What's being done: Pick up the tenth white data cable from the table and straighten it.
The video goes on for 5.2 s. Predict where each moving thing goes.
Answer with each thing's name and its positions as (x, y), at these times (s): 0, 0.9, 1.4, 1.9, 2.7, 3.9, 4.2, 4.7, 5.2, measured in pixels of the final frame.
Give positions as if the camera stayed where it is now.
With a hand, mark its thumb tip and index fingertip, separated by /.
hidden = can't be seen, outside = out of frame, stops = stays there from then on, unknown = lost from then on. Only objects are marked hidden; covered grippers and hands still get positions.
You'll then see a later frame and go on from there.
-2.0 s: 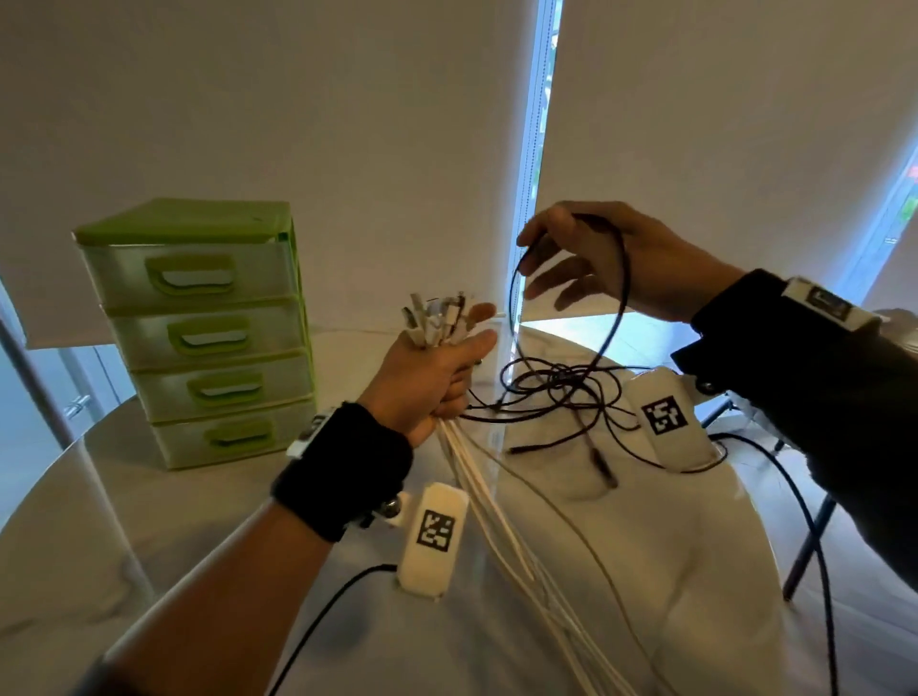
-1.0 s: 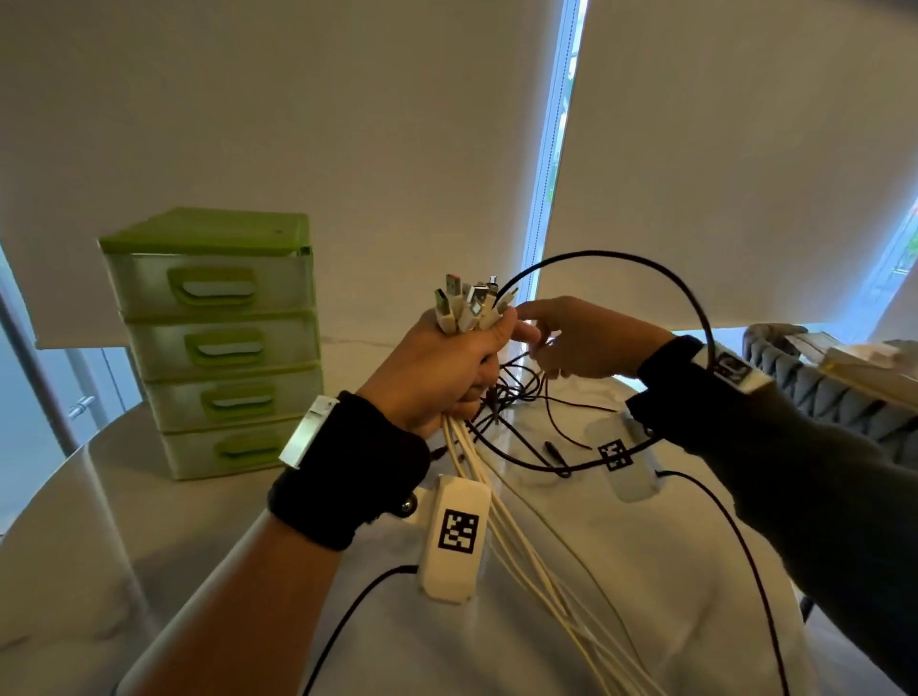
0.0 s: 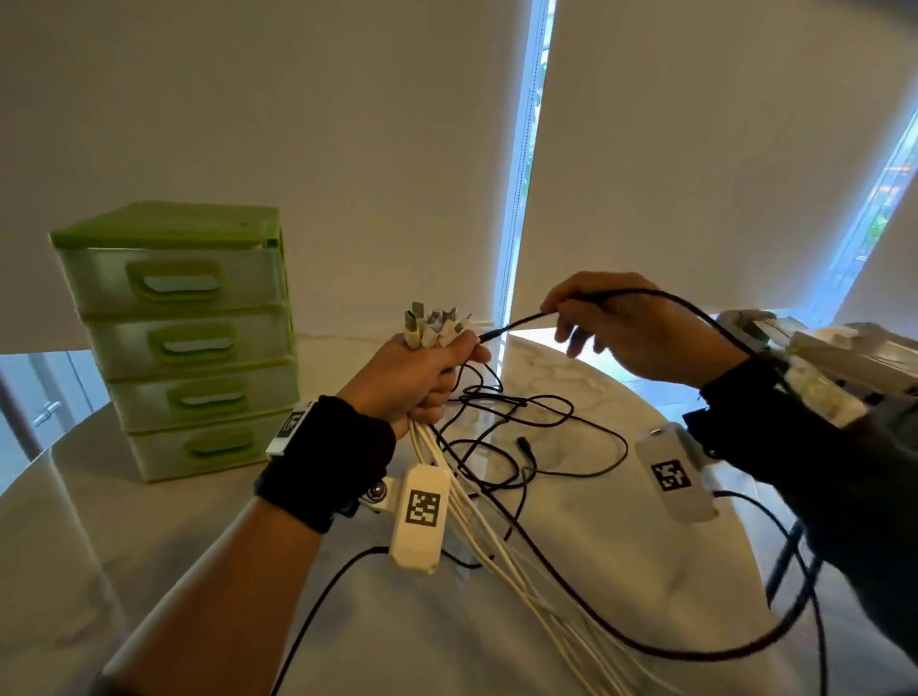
bundle of white data cables: (427, 445) (699, 532) (720, 505) (732, 452) (707, 506) (697, 509) (717, 495) (712, 483) (717, 515)
black data cable: (746, 349) (776, 594) (791, 616) (777, 445) (768, 534) (723, 509) (755, 492) (738, 473) (736, 503)
left hand: (470, 329)/(487, 357) (719, 401)/(734, 430) (766, 355)/(713, 410) (743, 318)/(711, 385) (753, 352)/(701, 397) (744, 338)/(760, 382) (743, 349)/(759, 393) (728, 349)/(738, 389) (690, 373)/(708, 422)
right hand: (564, 299)/(546, 313) (663, 357)/(624, 360) (678, 543)/(663, 538) (774, 454)/(787, 484) (787, 672)/outside (665, 588)/(673, 585) (744, 549)/(783, 584) (739, 538)/(748, 544) (652, 351)/(628, 373)

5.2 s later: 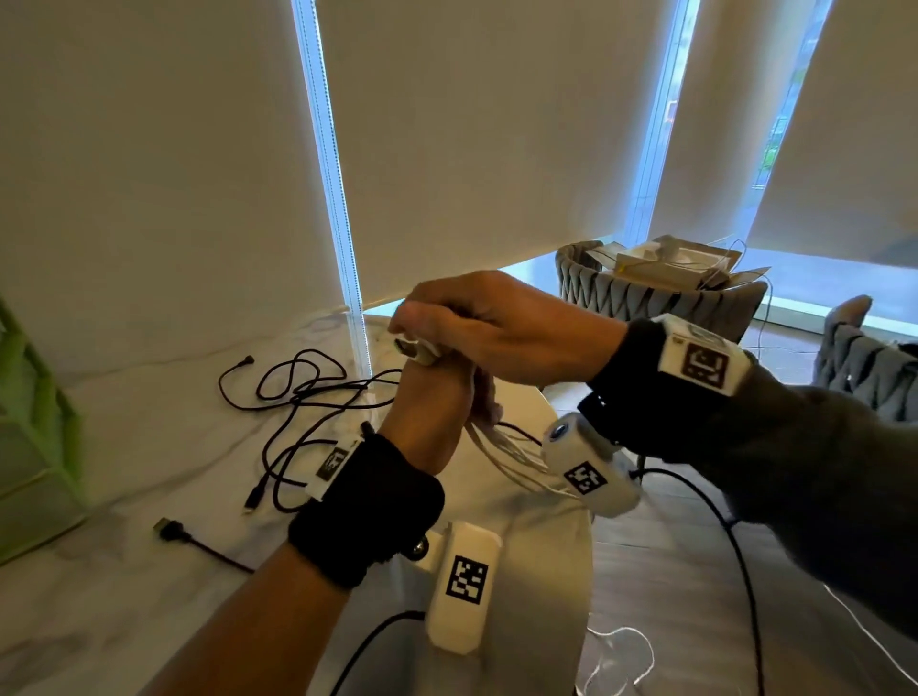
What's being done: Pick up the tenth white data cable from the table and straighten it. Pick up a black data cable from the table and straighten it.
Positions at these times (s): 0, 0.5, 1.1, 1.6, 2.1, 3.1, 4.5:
bundle of white data cables: (502, 452) (479, 454) (398, 490) (137, 601) (130, 594) (92, 573) (104, 379)
black data cable: (525, 433) (528, 452) (428, 461) (280, 627) (259, 613) (222, 578) (200, 420)
black data cable: (308, 395) (308, 395) (308, 395) (294, 402) (298, 398) (243, 341) (258, 305)
left hand: (469, 320)/(489, 364) (472, 328)/(486, 352) (370, 346)/(376, 375) (117, 451)/(51, 496) (138, 448)/(62, 493) (83, 426)/(10, 482) outside/(46, 254)
right hand: (399, 310)/(394, 337) (397, 298)/(397, 329) (277, 333)/(267, 366) (282, 495)/(278, 486) (255, 482)/(242, 481) (210, 202)/(197, 199) (278, 317)/(283, 314)

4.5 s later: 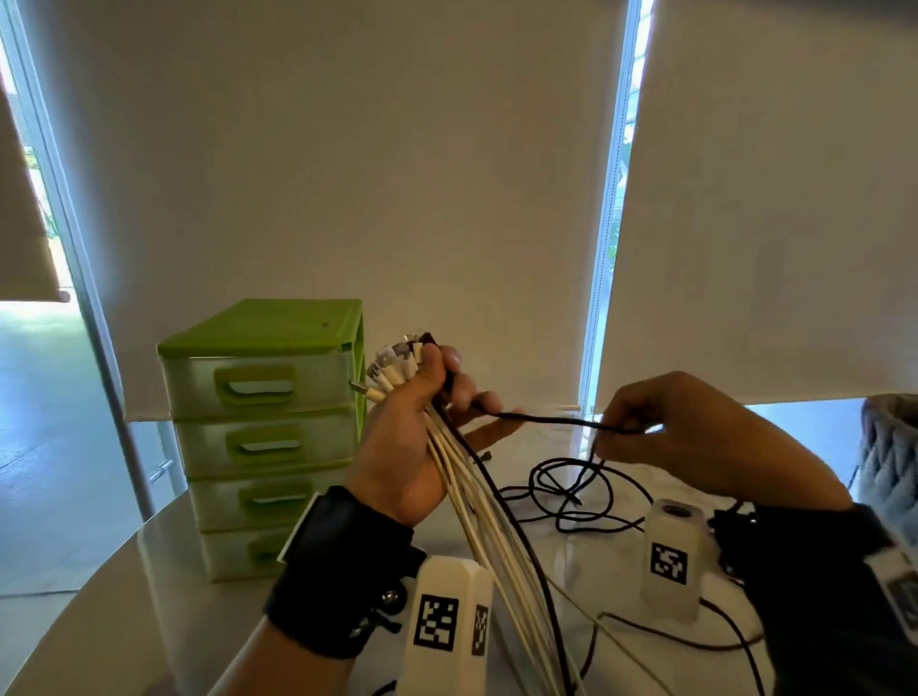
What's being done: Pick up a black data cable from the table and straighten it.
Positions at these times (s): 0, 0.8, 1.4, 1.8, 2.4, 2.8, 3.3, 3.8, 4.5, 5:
bundle of white data cables: (462, 481) (451, 547) (414, 502) (408, 490) (428, 491) (480, 547) (482, 555) (480, 548) (420, 491) (434, 509)
black data cable: (528, 552) (498, 605) (469, 585) (462, 584) (460, 570) (521, 598) (522, 583) (519, 586) (474, 556) (490, 579)
black data cable: (559, 422) (692, 416) (562, 359) (546, 348) (551, 353) (610, 381) (585, 427) (558, 446) (475, 380) (519, 404)
left hand: (434, 344)/(457, 366) (524, 439)/(535, 442) (434, 363)/(444, 396) (397, 333)/(414, 362) (400, 338)/(444, 344) (534, 425)/(549, 418) (536, 413)/(533, 432) (506, 399)/(515, 388) (368, 311)/(384, 335) (448, 343)/(449, 348)
right hand: (590, 447)/(599, 447) (588, 355)/(555, 392) (559, 411)/(567, 444) (514, 529)/(516, 520) (592, 381)/(578, 389) (537, 364)/(543, 398) (524, 392)/(527, 392) (570, 376)/(546, 363) (710, 469)/(704, 468) (464, 531)/(435, 493)

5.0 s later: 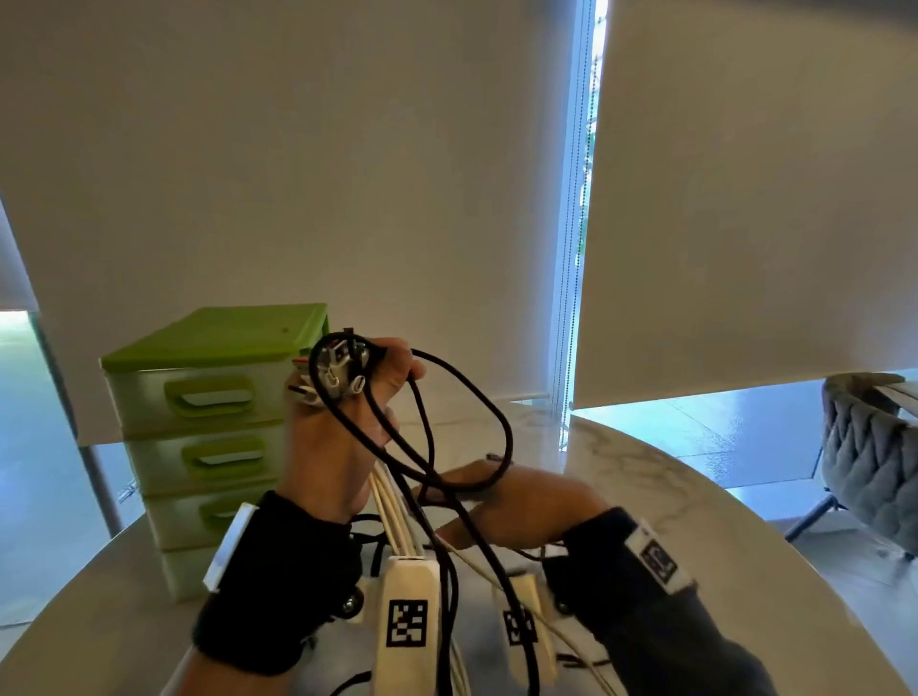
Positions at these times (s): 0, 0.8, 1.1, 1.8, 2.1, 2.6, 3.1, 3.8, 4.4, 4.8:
bundle of white data cables: (392, 514) (398, 529) (404, 528) (401, 512) (407, 512) (402, 498) (407, 510) (413, 543) (419, 529) (419, 542)
black data cable: (450, 581) (428, 540) (436, 543) (442, 543) (448, 548) (451, 561) (453, 550) (458, 571) (465, 563) (476, 595)
black data cable: (480, 402) (482, 484) (487, 482) (482, 418) (440, 437) (439, 421) (464, 436) (495, 386) (466, 400) (468, 411)
left hand: (401, 344)/(403, 349) (460, 388)/(456, 379) (447, 373)/(450, 392) (385, 337)/(399, 353) (387, 342)/(386, 354) (363, 331)/(372, 345) (371, 335)/(379, 353) (487, 430)/(491, 430) (445, 409)/(447, 396) (453, 405)/(456, 415)
right hand: (431, 534)/(402, 496) (457, 405)/(474, 423) (454, 406)/(458, 409) (570, 466)/(582, 497) (494, 486)/(480, 469) (430, 442)/(423, 455) (486, 405)/(481, 413) (490, 383)/(494, 392) (547, 379)/(547, 388) (480, 386)/(511, 355)

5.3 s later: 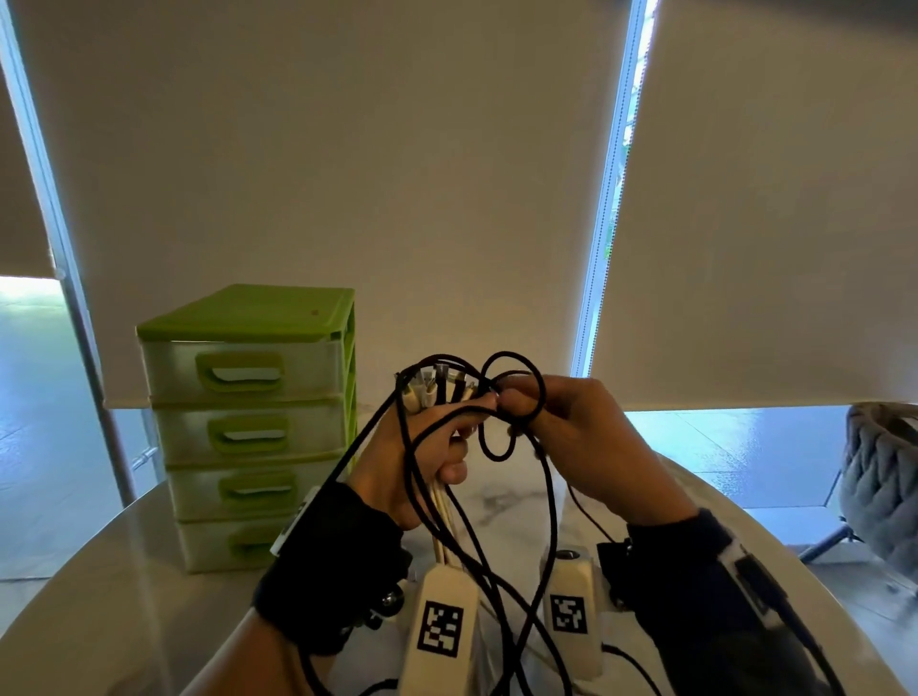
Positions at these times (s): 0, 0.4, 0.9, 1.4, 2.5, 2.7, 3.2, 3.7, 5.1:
bundle of white data cables: (440, 524) (458, 509) (458, 526) (458, 537) (452, 530) (444, 534) (444, 533) (383, 511) (416, 525)
black data cable: (480, 560) (498, 551) (507, 576) (503, 573) (501, 588) (489, 605) (495, 595) (443, 570) (472, 576)
black data cable: (502, 409) (481, 387) (496, 375) (514, 380) (579, 375) (579, 373) (581, 393) (564, 481) (533, 490)
left hand: (491, 398)/(479, 409) (461, 367)/(433, 392) (481, 371)/(465, 395) (506, 402)/(497, 426) (521, 411)/(527, 410) (526, 427)/(529, 425) (499, 412)/(508, 413) (429, 410)/(445, 382) (483, 418)/(492, 413)
right hand: (497, 393)/(485, 401) (532, 408)/(543, 443) (541, 393)/(528, 418) (539, 396)/(514, 394) (584, 323)/(545, 329) (594, 328)/(544, 345) (570, 407)/(576, 436) (665, 423)/(661, 430) (544, 404)/(523, 387)

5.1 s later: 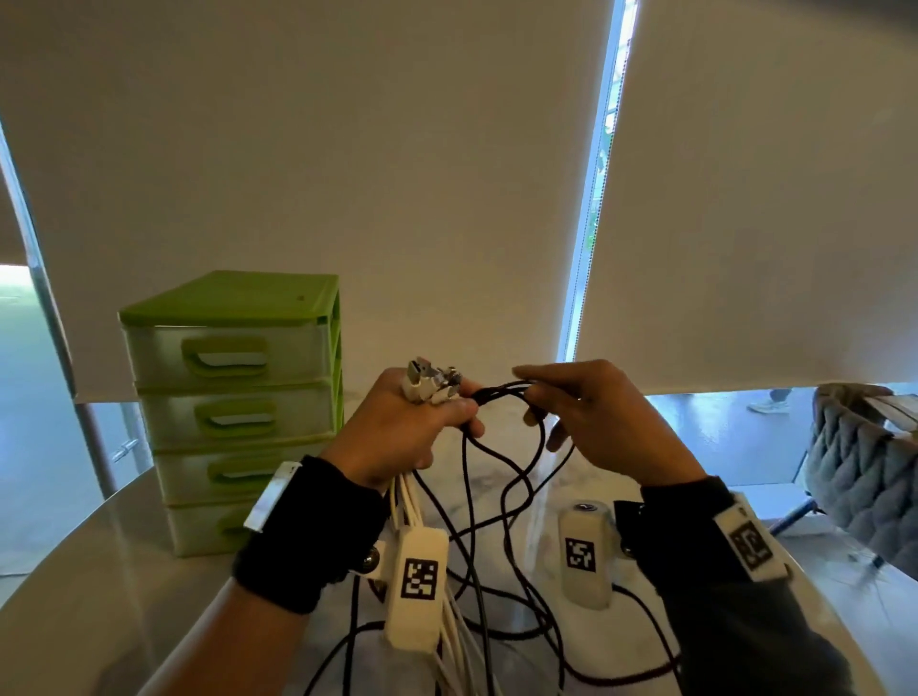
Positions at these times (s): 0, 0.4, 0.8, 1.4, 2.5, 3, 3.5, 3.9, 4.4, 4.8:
bundle of white data cables: (404, 502) (387, 489) (384, 469) (350, 467) (439, 528) (467, 558) (447, 540) (455, 546) (443, 537) (434, 531)
black data cable: (459, 548) (447, 542) (442, 544) (420, 572) (509, 623) (530, 643) (530, 646) (529, 652) (512, 637) (512, 659)
black data cable: (516, 466) (486, 502) (505, 555) (528, 557) (596, 477) (775, 330) (838, 217) (729, 304) (718, 320) (638, 298)
left hand: (469, 398)/(477, 394) (452, 386)/(457, 373) (399, 304)/(428, 295) (358, 271)/(400, 286) (524, 364)/(533, 389) (567, 459)/(556, 461) (536, 423)/(529, 453) (548, 431)/(524, 454) (523, 426)/(504, 451) (520, 443)/(489, 456)
right hand: (527, 385)/(506, 369) (652, 368)/(654, 325) (423, 510)/(398, 482) (459, 695)/outside (552, 452)/(531, 424) (566, 289)/(540, 299) (623, 265)/(606, 245) (603, 290)/(581, 319) (542, 381)/(554, 349) (598, 318)/(609, 335)

